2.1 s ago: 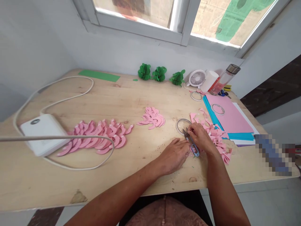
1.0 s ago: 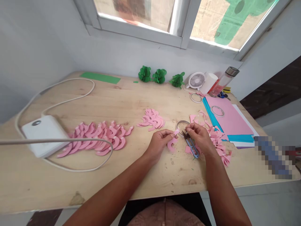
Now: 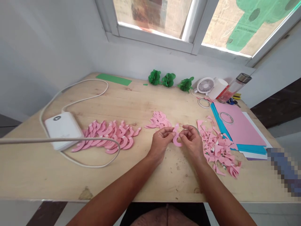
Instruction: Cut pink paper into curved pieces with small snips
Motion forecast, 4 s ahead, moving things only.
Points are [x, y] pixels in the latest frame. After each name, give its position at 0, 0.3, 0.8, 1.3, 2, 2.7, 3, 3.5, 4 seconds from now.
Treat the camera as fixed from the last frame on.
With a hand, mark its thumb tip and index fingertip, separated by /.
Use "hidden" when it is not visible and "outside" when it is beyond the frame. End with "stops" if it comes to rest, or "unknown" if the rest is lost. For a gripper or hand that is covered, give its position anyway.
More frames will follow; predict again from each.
left hand: [178, 134]/[176, 131] [180, 136]/[177, 138] [178, 134]/[176, 138] [180, 135]/[178, 137] [178, 135]/[177, 138] [178, 135]/[175, 138] [178, 134]/[175, 137] [176, 133]/[176, 135] [176, 134]/[175, 135]
right hand: [180, 135]/[184, 127] [182, 134]/[184, 128] [181, 135]/[180, 133] [181, 135]/[179, 133] [181, 135]/[179, 133] [183, 135]/[181, 133] [182, 135]/[182, 130] [180, 137]/[182, 127] [184, 136]/[188, 125]

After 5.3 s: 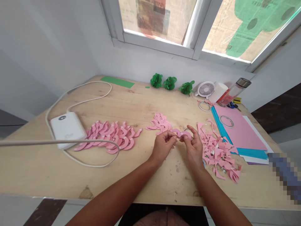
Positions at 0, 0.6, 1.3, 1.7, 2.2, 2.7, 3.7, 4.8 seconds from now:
left hand: [178, 138]/[178, 139] [178, 136]/[176, 138] [179, 137]/[176, 138] [179, 137]/[177, 136] [180, 137]/[178, 135] [178, 138]/[175, 127] [178, 136]/[176, 139] [178, 140]/[180, 143]
right hand: [185, 136]/[188, 126] [185, 135]/[188, 126] [184, 137]/[188, 126] [186, 139]/[188, 129] [182, 141]/[183, 130] [181, 141]/[183, 129] [182, 140]/[185, 128] [183, 141]/[183, 130]

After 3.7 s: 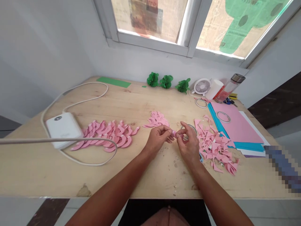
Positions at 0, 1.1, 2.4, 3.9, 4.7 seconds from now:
curved pink paper cutout: [174, 133] [175, 134] [178, 135] [181, 137] [181, 137]
left hand: [174, 131]/[173, 134] [174, 135]/[176, 138] [174, 134]/[173, 136] [182, 141]/[181, 138] [182, 141]/[182, 140]
right hand: [179, 135]/[181, 122] [179, 136]/[179, 124] [181, 133]/[184, 122] [183, 129]/[182, 125] [182, 129]/[181, 126]

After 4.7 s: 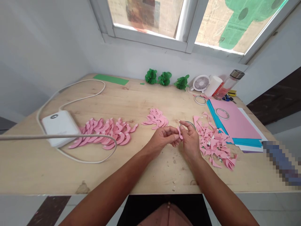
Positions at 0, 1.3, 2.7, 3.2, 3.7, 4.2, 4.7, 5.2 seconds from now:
curved pink paper cutout: [180, 133] [173, 130] [175, 130] [175, 131] [176, 132] [176, 131] [175, 132] [173, 131]
left hand: [180, 137]/[181, 137] [173, 127]/[172, 130] [175, 128]/[172, 130] [175, 128]/[173, 131] [176, 130]/[175, 130] [178, 132]/[174, 132] [175, 129]/[173, 131] [174, 128]/[172, 131]
right hand: [181, 126]/[180, 122] [175, 130]/[179, 120] [179, 128]/[180, 121] [179, 128]/[178, 121] [180, 127]/[179, 121] [181, 127]/[179, 122] [178, 128]/[178, 122] [175, 130]/[178, 122]

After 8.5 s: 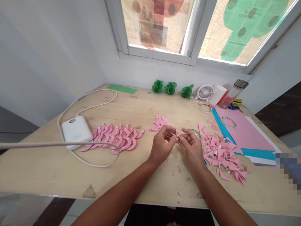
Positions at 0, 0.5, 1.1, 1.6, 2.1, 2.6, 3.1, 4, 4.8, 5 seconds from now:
left hand: [177, 136]/[176, 133] [175, 137]/[173, 132] [176, 133]/[173, 131] [175, 133]/[172, 131] [175, 133]/[172, 131] [174, 136]/[171, 128] [176, 134]/[173, 131] [176, 134]/[173, 134] stops
right hand: [181, 137]/[183, 130] [179, 138]/[182, 130] [179, 138]/[182, 130] [179, 138]/[181, 130] [179, 138]/[182, 130] [179, 138]/[182, 130] [179, 137]/[181, 130] [180, 138]/[175, 136] [184, 136]/[179, 133] [184, 136]/[180, 134]

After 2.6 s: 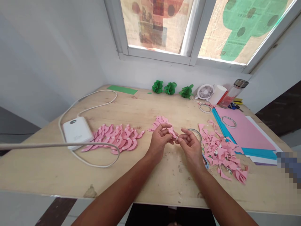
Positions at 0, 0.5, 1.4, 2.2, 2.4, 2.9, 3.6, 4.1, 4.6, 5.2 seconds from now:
curved pink paper cutout: [174, 134] [174, 135] [176, 137] [178, 141] [178, 141] [178, 142] [178, 145] stops
left hand: [174, 135]/[171, 128] [176, 133]/[174, 131] [176, 134]/[174, 134] [175, 131]/[174, 134] [175, 131]/[174, 134] [175, 132]/[174, 135] [178, 134]/[178, 137] stops
right hand: [179, 138]/[182, 130] [179, 137]/[182, 129] [180, 138]/[176, 136] [184, 135]/[180, 133] [184, 135]/[180, 134] [184, 135]/[180, 133] [182, 137]/[177, 134] stops

